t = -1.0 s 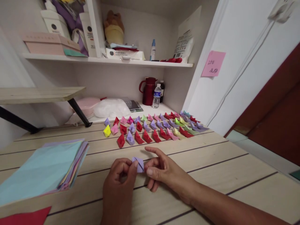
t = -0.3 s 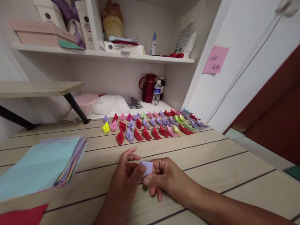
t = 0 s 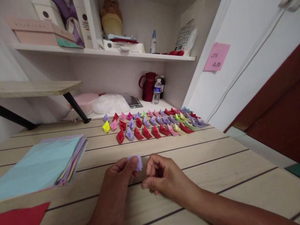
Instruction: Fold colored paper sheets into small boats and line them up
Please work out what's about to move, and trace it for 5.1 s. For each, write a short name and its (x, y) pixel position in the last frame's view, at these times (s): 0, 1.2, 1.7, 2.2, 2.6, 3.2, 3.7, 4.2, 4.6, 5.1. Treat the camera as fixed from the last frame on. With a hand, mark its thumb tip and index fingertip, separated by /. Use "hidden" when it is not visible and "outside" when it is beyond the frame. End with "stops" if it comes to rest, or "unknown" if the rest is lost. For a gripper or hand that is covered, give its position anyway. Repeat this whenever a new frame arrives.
small lavender folded paper: (136, 163) (141, 163) (142, 163) (144, 156) (141, 156) (146, 155) (150, 151) (145, 158) (145, 157) (143, 159)
left hand: (139, 159)/(138, 167) (145, 161)/(143, 176) (138, 155)/(144, 175) (146, 160)/(146, 174) (140, 158)/(143, 162) (141, 164)/(139, 151) (141, 163)/(146, 161) (139, 155)/(143, 174) (134, 155)/(143, 169) (138, 156)/(133, 182)
right hand: (139, 189)/(151, 177) (142, 168)/(145, 184) (144, 164)/(147, 182) (146, 158)/(145, 174) (145, 165)/(147, 146) (148, 157)/(153, 163) (151, 153)/(153, 156) (150, 156)/(149, 160) (151, 155)/(149, 159) (148, 159)/(145, 161)

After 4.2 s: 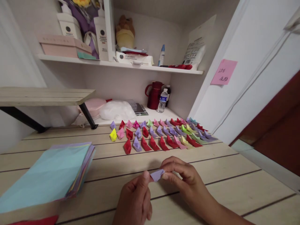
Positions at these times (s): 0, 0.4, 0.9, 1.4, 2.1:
left hand: (152, 172)/(155, 192) (147, 172)/(154, 186) (151, 172)/(144, 201) (153, 174)/(142, 203) (154, 175)/(150, 190)
right hand: (162, 173)/(160, 177) (162, 171)/(161, 175) (160, 175)/(157, 177) (158, 183)/(157, 175) (159, 180)/(152, 175)

